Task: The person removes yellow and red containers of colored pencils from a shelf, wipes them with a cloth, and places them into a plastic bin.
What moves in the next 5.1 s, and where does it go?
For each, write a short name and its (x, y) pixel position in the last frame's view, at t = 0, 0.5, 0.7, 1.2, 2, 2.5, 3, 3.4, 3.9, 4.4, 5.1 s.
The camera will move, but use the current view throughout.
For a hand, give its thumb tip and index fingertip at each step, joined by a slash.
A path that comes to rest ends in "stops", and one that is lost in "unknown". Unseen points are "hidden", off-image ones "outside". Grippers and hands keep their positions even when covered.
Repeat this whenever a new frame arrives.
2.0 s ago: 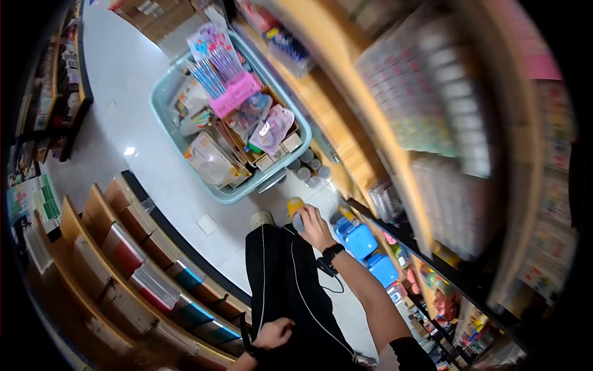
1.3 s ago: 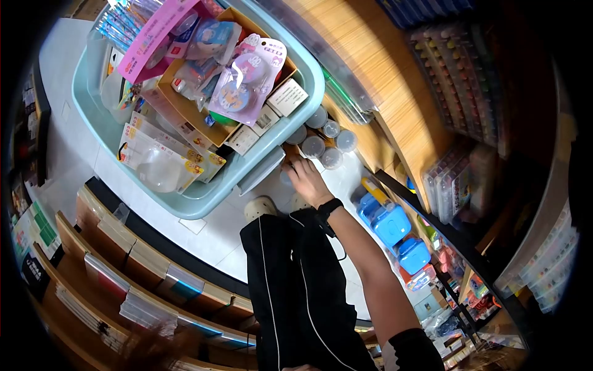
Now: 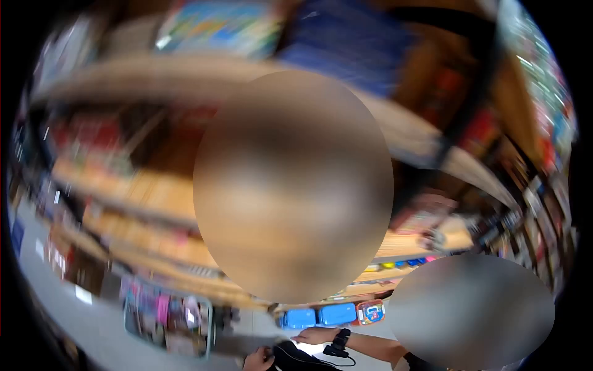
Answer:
yellow pencil tube: hidden (475, 106) (475, 106) (461, 104) (531, 167) (329, 340) (249, 336) (238, 329) stops
left hand: (274, 358)/(269, 352) (386, 324)/(389, 314) (423, 316)/(424, 307) (429, 309)/(432, 303) (398, 334)/(406, 326) (309, 363)/(295, 339) (269, 367)/(260, 365) (278, 368)/(274, 364) stops
right hand: (294, 340)/(300, 341) (514, 208)/(511, 197) (500, 125)/(499, 107) (471, 84)/(475, 72) (540, 186)/(555, 174) (351, 349)/(359, 326) (256, 340)/(251, 331) (243, 333)/(238, 327) (238, 330)/(240, 323) (237, 330)/(241, 323) (236, 331)/(235, 326)

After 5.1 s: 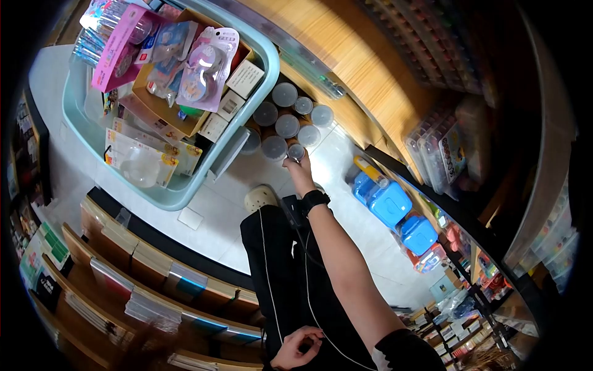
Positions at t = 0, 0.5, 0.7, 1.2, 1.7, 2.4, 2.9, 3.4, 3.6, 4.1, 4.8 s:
slim yellow pencil tube: (369, 170) (369, 170) (365, 168) (364, 170) (294, 170) (285, 165) (282, 164) (280, 165) (280, 165) hidden hidden
left hand: (317, 342)/(321, 332) (323, 343)/(325, 330) (324, 342)/(326, 330) (328, 342)/(331, 329) (330, 341)/(332, 328) (321, 341)/(323, 327) (318, 341)/(321, 327) (316, 340)/(318, 328) outside/(334, 358) unknown
right hand: (283, 161)/(290, 146) (297, 174)/(308, 154) (348, 187)/(351, 170) (368, 186)/(372, 172) (296, 182)/(304, 171) (278, 169)/(281, 165) (283, 166)/(286, 159) (306, 212)/(306, 214) (352, 283)/(354, 281) unknown

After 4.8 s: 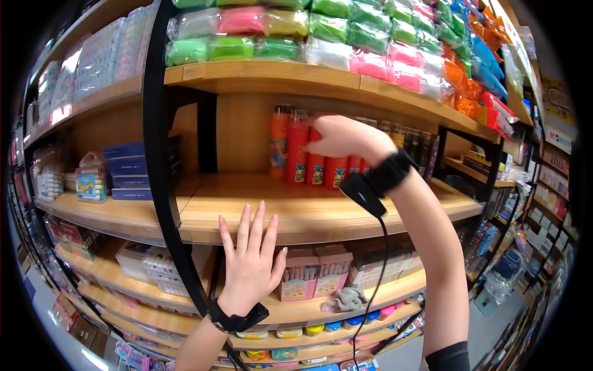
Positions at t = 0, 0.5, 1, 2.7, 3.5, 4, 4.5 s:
red pencil tube: (297, 148) (297, 150) (313, 172) hidden hidden hidden hidden
left hand: (278, 254)/(273, 222) (283, 250)/(272, 219) (293, 276)/(261, 240) unknown
right hand: (308, 147)/(312, 132) (285, 128)/(295, 115) (326, 220)/(329, 187) unknown

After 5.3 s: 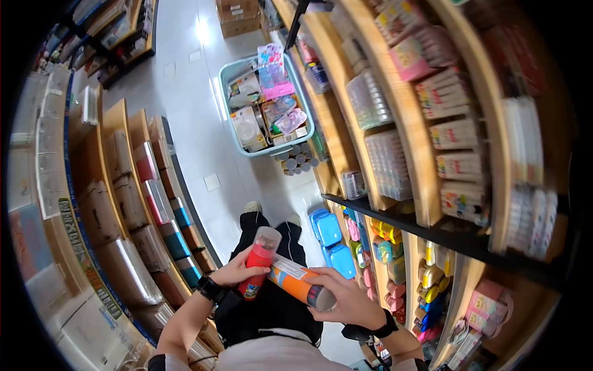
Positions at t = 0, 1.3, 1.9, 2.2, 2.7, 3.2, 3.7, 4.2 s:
red pencil tube: (258, 263) (239, 211) (242, 207) (246, 202) (269, 165) (272, 165) (278, 165) (279, 163)
orange pencil tube: (300, 283) (269, 162) (271, 160) (271, 160) (271, 160) (271, 160) (271, 160) hidden
left hand: (270, 270)/(273, 249) (247, 213)/(240, 213) (249, 216)/(240, 209) (254, 216)/(246, 204) (253, 217)/(250, 210) stops
right hand: (310, 311)/(307, 281) (263, 160)/(275, 156) (258, 177)/(259, 178) (251, 207)/(247, 202) (272, 169)/(277, 166) (281, 164)/(279, 164) (283, 164)/(280, 164) (272, 201)/(273, 204)

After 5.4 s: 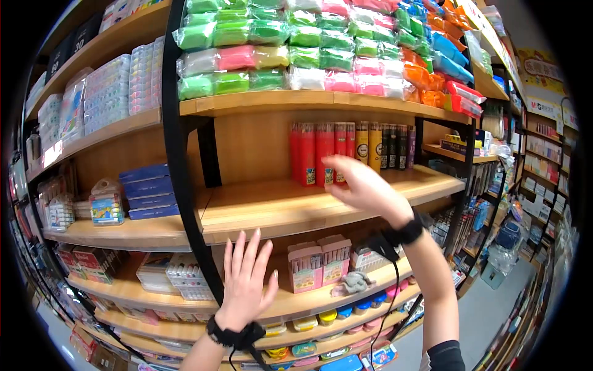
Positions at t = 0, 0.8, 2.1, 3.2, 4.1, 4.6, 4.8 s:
red pencil tube: (307, 154) (302, 158) (310, 339) outside outside outside outside
red pencil tube: (324, 151) (324, 151) (324, 158) (232, 363) outside outside outside
left hand: (270, 277)/(267, 247) (265, 244)/(269, 215) (329, 353)/(307, 337) outside outside outside outside
right hand: (328, 190)/(326, 163) (297, 149)/(295, 132) (309, 142)/(316, 128) outside/(234, 363) outside outside outside

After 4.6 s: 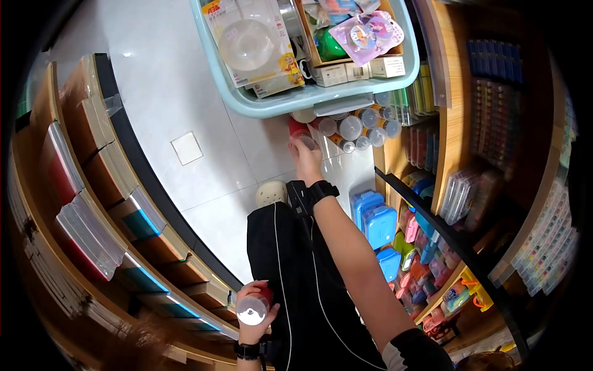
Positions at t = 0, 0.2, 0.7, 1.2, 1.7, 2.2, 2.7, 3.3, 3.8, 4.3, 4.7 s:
red pencil tube: (255, 305) (255, 297) (270, 273) (321, 164) (325, 146) (328, 146) hidden hidden hidden hidden hidden
left hand: (280, 307)/(260, 290) (278, 297)/(257, 280) (278, 280)/(273, 261) (304, 265)/(286, 234) (292, 260)/(278, 233) (296, 263)/(286, 241) (379, 370)/outside unknown
right hand: (293, 142)/(295, 136) (297, 130)/(297, 127) (277, 228)/(267, 223) (323, 179)/(327, 166) (319, 145)/(322, 141) (318, 158)/(319, 156) (368, 296)/(361, 286) unknown

